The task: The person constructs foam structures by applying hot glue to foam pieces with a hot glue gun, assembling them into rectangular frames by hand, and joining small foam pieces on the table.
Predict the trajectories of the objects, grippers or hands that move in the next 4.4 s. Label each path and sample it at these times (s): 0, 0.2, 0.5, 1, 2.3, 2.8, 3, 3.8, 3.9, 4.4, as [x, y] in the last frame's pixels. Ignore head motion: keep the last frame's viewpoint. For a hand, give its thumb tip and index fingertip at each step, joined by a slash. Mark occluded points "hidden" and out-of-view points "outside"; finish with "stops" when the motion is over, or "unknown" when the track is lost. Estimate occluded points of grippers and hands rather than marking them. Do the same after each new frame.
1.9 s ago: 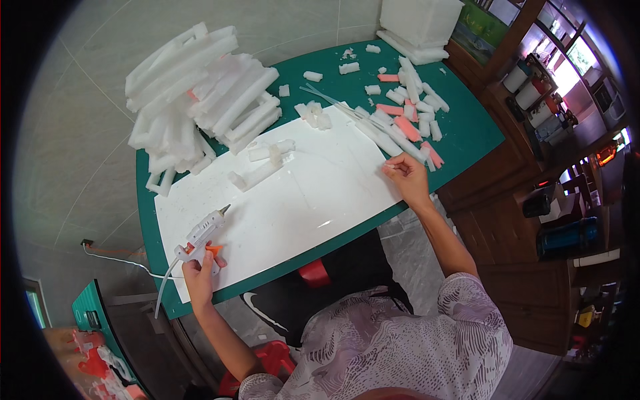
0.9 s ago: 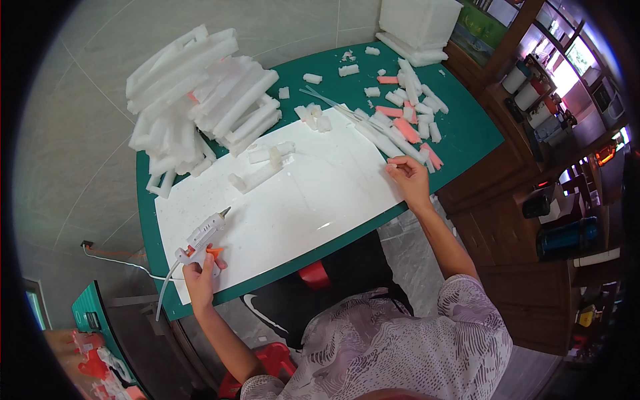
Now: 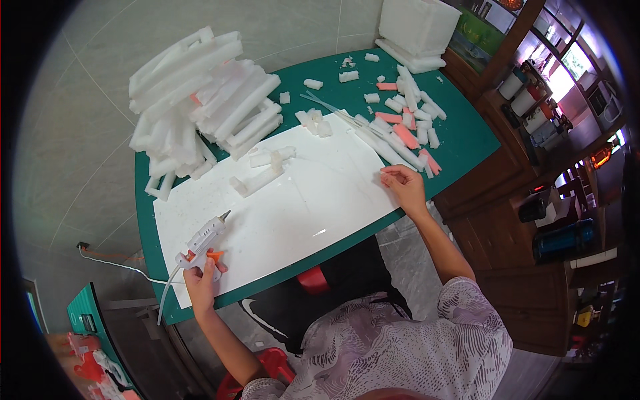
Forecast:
tiny white foam scrap: [383, 174] [382, 174] [381, 173] [380, 178] [376, 179] [376, 186] [377, 180] [376, 177] [375, 176] [375, 185]
right hand: [382, 175]/[381, 170] [383, 174]/[382, 170] [381, 177]/[380, 168] [381, 179]/[381, 176] [380, 180]/[376, 179] [377, 185]/[377, 184] [382, 179]/[378, 175] [384, 176]/[378, 175] [383, 177]/[377, 175] [378, 183]/[378, 183]

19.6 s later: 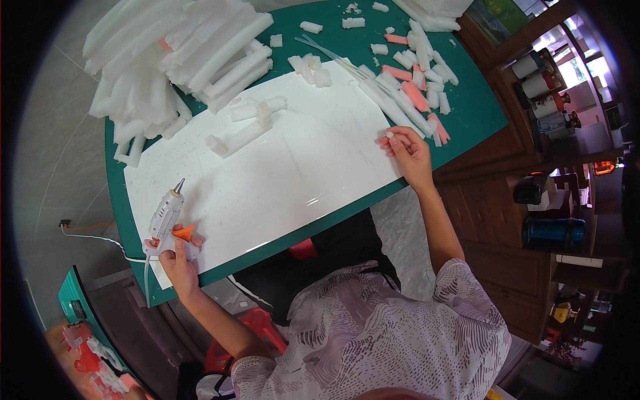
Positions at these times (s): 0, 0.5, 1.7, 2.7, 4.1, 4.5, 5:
white hot glue gun: [164, 217] [165, 216] [169, 212] [186, 203] [169, 214] [167, 215] [175, 205]
straight white foam strip: [258, 108] [258, 108] [258, 108] [258, 108] [271, 83] [275, 88] [255, 107]
left hand: [177, 237]/[176, 224] [177, 236]/[177, 223] [180, 230]/[181, 220] [197, 224]/[196, 213] [182, 231]/[180, 219] [181, 232]/[178, 220] [184, 225]/[181, 213]
right hand: [391, 137]/[386, 130] [389, 140]/[389, 137] [551, 37]/[559, 36] [388, 90]/[389, 95] [292, 89]/[283, 81] [297, 86]/[286, 71] [267, 128]/[256, 102]

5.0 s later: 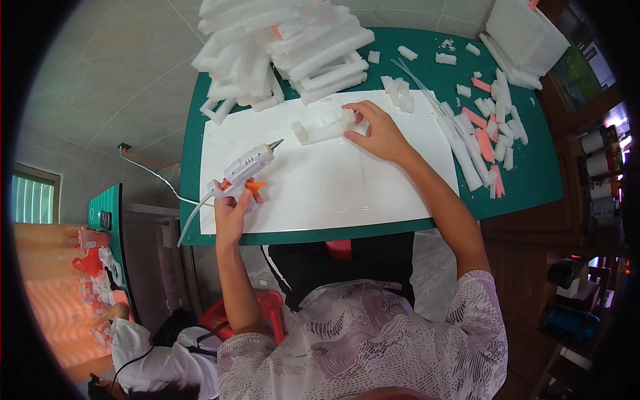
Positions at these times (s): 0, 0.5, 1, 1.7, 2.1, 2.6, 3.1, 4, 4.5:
white hot glue gun: [245, 168] [284, 160] [295, 158] stops
left hand: [247, 188]/[248, 177] [284, 179]/[285, 169] [293, 178]/[292, 166] [294, 174]/[294, 167] [295, 174]/[295, 165] [296, 176]/[296, 167] [296, 174]/[297, 170] stops
right hand: [347, 132]/[344, 107] [335, 146]/[332, 126] [335, 148]/[327, 126] stops

